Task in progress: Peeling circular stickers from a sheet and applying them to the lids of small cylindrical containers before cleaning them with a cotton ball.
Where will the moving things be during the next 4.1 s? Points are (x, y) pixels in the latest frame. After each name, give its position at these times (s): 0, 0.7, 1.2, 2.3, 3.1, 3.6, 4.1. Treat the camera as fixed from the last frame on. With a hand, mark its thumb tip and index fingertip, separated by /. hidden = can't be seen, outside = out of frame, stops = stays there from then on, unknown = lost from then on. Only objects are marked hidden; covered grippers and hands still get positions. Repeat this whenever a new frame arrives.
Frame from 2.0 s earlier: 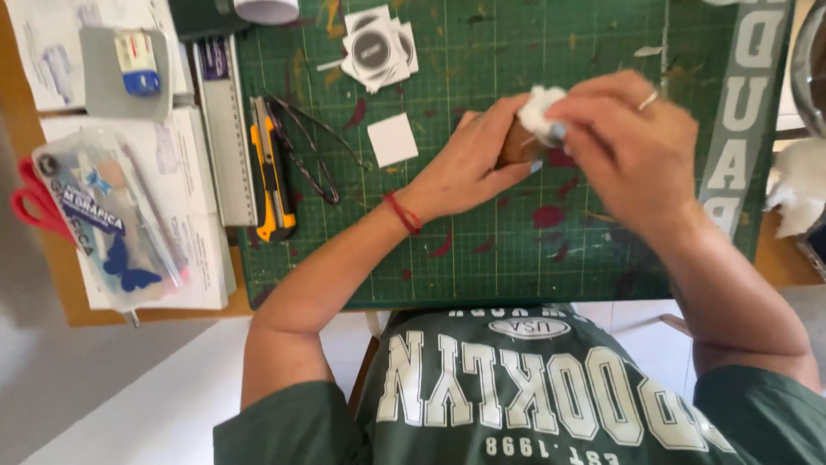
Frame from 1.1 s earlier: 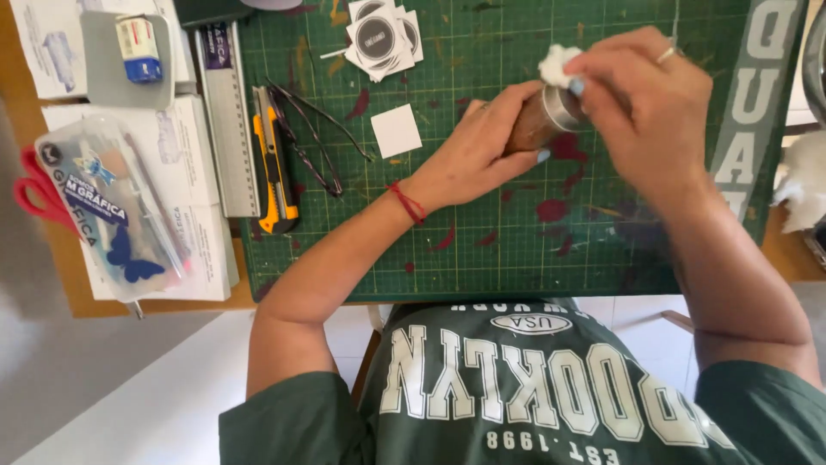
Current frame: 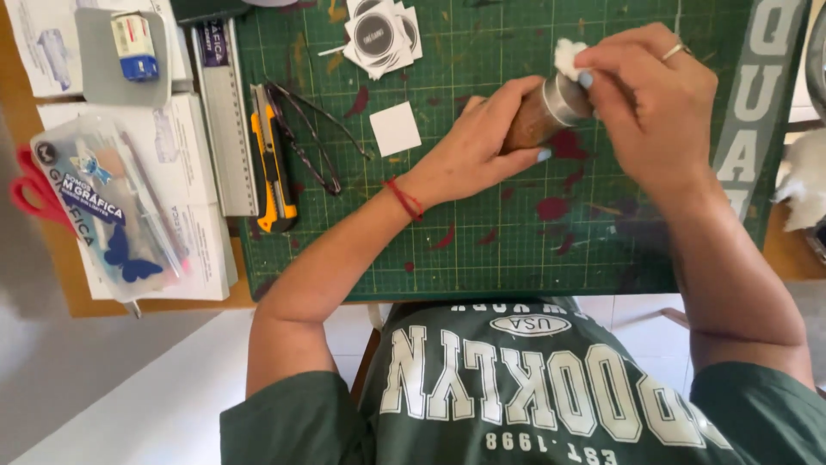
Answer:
glass spice jar with metal lid: (545, 112) (535, 100) (540, 104) (531, 128) (525, 142) (530, 127) (531, 126)
white cotton wad: (569, 58) (604, 47) (603, 57) (536, 82) (530, 109) (549, 95) (549, 109)
left hand: (545, 151)/(545, 89) (547, 151)/(545, 76) (545, 139)/(546, 68) (548, 156)/(545, 78) (545, 160)/(547, 90) (543, 157)/(551, 87) (543, 160)/(548, 93)
right hand: (598, 69)/(582, 59) (614, 37)/(615, 30) (614, 44)/(614, 34) (570, 90)/(552, 83) (555, 123)/(550, 112) (576, 113)/(567, 103) (569, 127)/(568, 116)

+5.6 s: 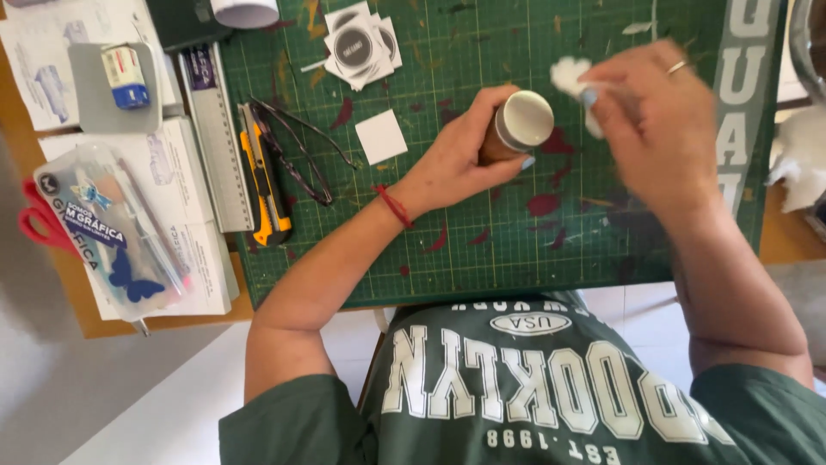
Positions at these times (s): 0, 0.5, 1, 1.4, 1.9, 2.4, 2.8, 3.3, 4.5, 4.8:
glass spice jar with metal lid: (518, 128) (510, 141) (504, 146) (513, 116) (520, 122) (492, 100) (474, 108) (479, 104) (517, 106) (517, 106)
white cotton wad: (573, 80) (494, 106) (505, 112) (567, 96) (549, 92) (566, 23) (594, 12) (590, 15) (570, 12) (570, 12)
left hand: (526, 164)/(523, 98) (525, 159)/(525, 123) (528, 153)/(529, 93) (530, 150)/(522, 85) (531, 159)/(527, 94) (504, 125)/(507, 69) (436, 66)/(507, 84) (462, 84)/(503, 66) (346, 62)/(313, 45) (348, 54)/(334, 23)
right hand: (599, 89)/(592, 76) (524, 115)/(506, 112) (551, 129)/(513, 124) (589, 108)/(583, 100) (553, 76)/(547, 73) (585, 11)/(580, 6) (628, 0)/(611, 8) (604, 4)/outside (576, 74)/(557, 30) (571, 72)/(558, 28)

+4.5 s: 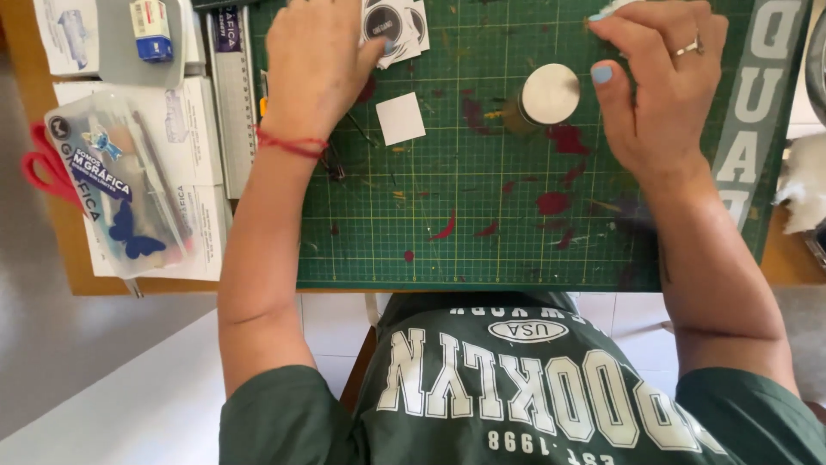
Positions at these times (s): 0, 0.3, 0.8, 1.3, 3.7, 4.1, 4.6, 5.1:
Orégano sticker on square backing: (383, 23) (384, 22) (405, 90) (403, 98) stops
round Ají Molido sticker: hidden hidden (376, 21) (375, 23) outside outside stops
left hand: (376, 42)/(347, 19) (377, 36)/(368, 2) (393, 85)/(398, 82) (375, 43)/(342, 25) (531, 2)/(534, 21) (533, 3)/(545, 1) (532, 1)/(537, 9) (537, 1)/(538, 7)
right hand: (612, 65)/(594, 24) (606, 63)/(594, 23) (600, 55)/(589, 23) (600, 53)/(588, 25) (537, 6)/outside outside (542, 4)/outside (545, 4)/outside

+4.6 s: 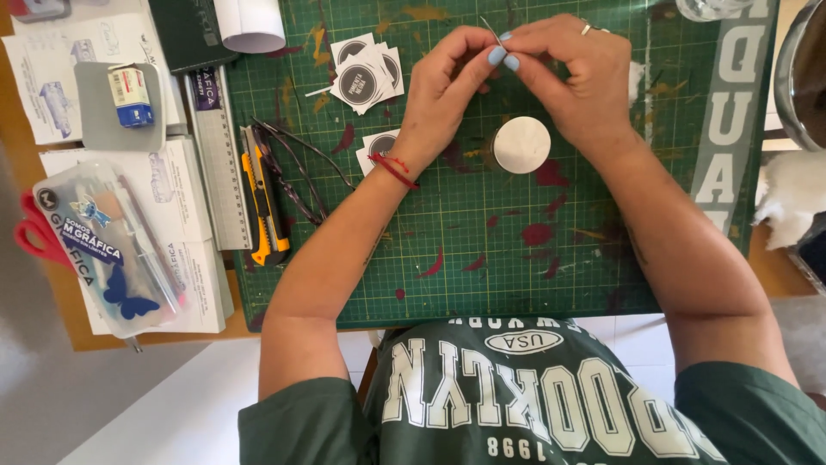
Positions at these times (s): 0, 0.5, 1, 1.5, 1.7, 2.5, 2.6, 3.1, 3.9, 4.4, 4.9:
round Ají Molido sticker: (497, 39) (498, 41) (499, 46) (501, 50) (503, 51) (508, 51) (510, 47) (512, 46) (562, 9) (552, 31) (538, 63)
white square backing paper: (496, 39) (496, 41) (497, 46) (499, 50) (502, 51) (505, 51) (507, 47) (506, 46) (513, 26) (510, 52) (510, 52)
left hand: (495, 55)/(501, 60) (499, 56)/(502, 59) (496, 54)/(499, 62) (499, 56)/(503, 64) (499, 58)/(503, 64) (503, 58)/(504, 67) (504, 58)/(504, 68) (505, 57)/(509, 63) (484, 49)/(483, 60) (495, 51)/(504, 28) (488, 77)/(506, 80)
right hand: (506, 55)/(506, 47) (509, 55)/(506, 45) (509, 54)/(504, 49) (512, 51)/(508, 50) (514, 52)/(509, 54) (517, 53)/(516, 56) (519, 52)/(516, 56) (524, 45)/(507, 47) outside outside/(639, 6) (578, 90)/(592, 48)

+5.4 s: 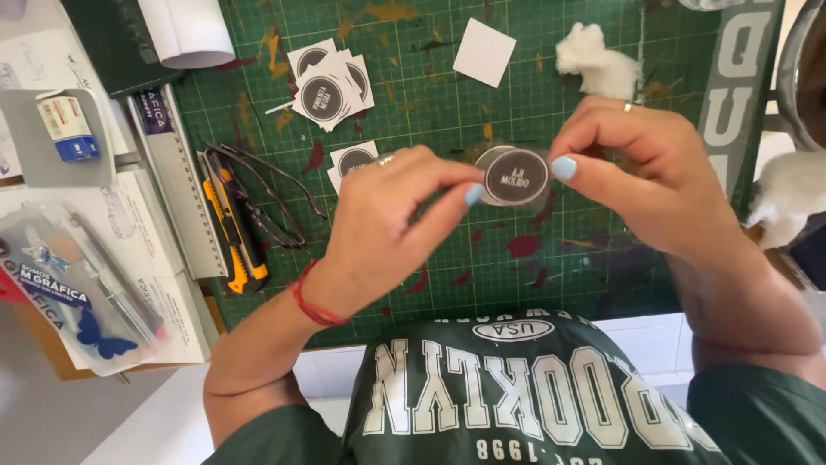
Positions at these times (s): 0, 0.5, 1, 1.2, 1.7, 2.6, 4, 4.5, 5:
glass spice jar with metal lid: (497, 168) (497, 168) (493, 239) (468, 239) stops
round Ají Molido sticker: (515, 177) (558, 167) (542, 244) (524, 254) (500, 251) (493, 246) stops
left hand: (472, 189)/(480, 184) (496, 227)/(469, 167) (501, 261)/(493, 207) (496, 284)/(484, 194) (471, 260)/(460, 269) (459, 249)/(447, 272) stops
right hand: (554, 163)/(554, 177) (587, 140)/(582, 158) (567, 220)/(566, 235) (551, 229)/(556, 246) (530, 227)/(536, 239) (516, 217)/(535, 223) stops

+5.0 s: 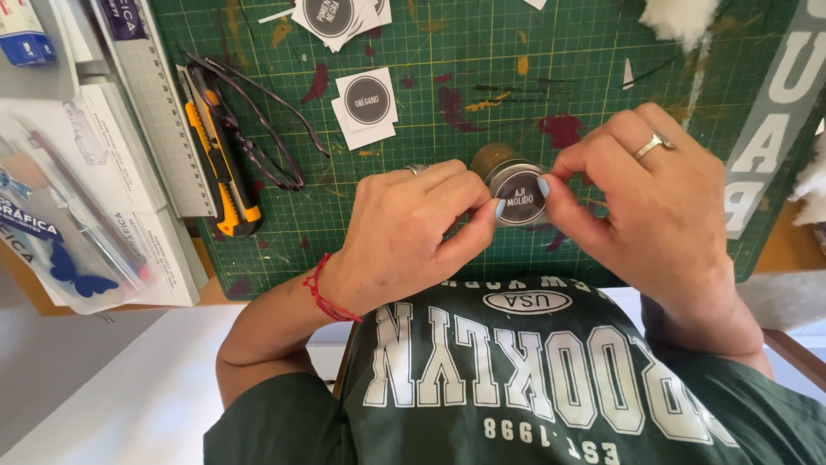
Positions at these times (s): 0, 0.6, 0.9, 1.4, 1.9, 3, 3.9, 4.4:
glass spice jar with metal lid: (506, 176) (506, 176) (506, 176) (511, 201) (512, 202) stops
left hand: (485, 193)/(465, 218) (476, 194)/(447, 220) (472, 194)/(449, 215) (510, 217)/(527, 145) (511, 205)/(524, 163) (519, 214)/(525, 162) stops
right hand: (546, 164)/(572, 174) (549, 171)/(576, 145) (611, 166)/(614, 152) (523, 256)/(537, 185) (500, 206)/(490, 218) (539, 282)/(538, 197) (501, 305)/(502, 213) (495, 299)/(498, 202)

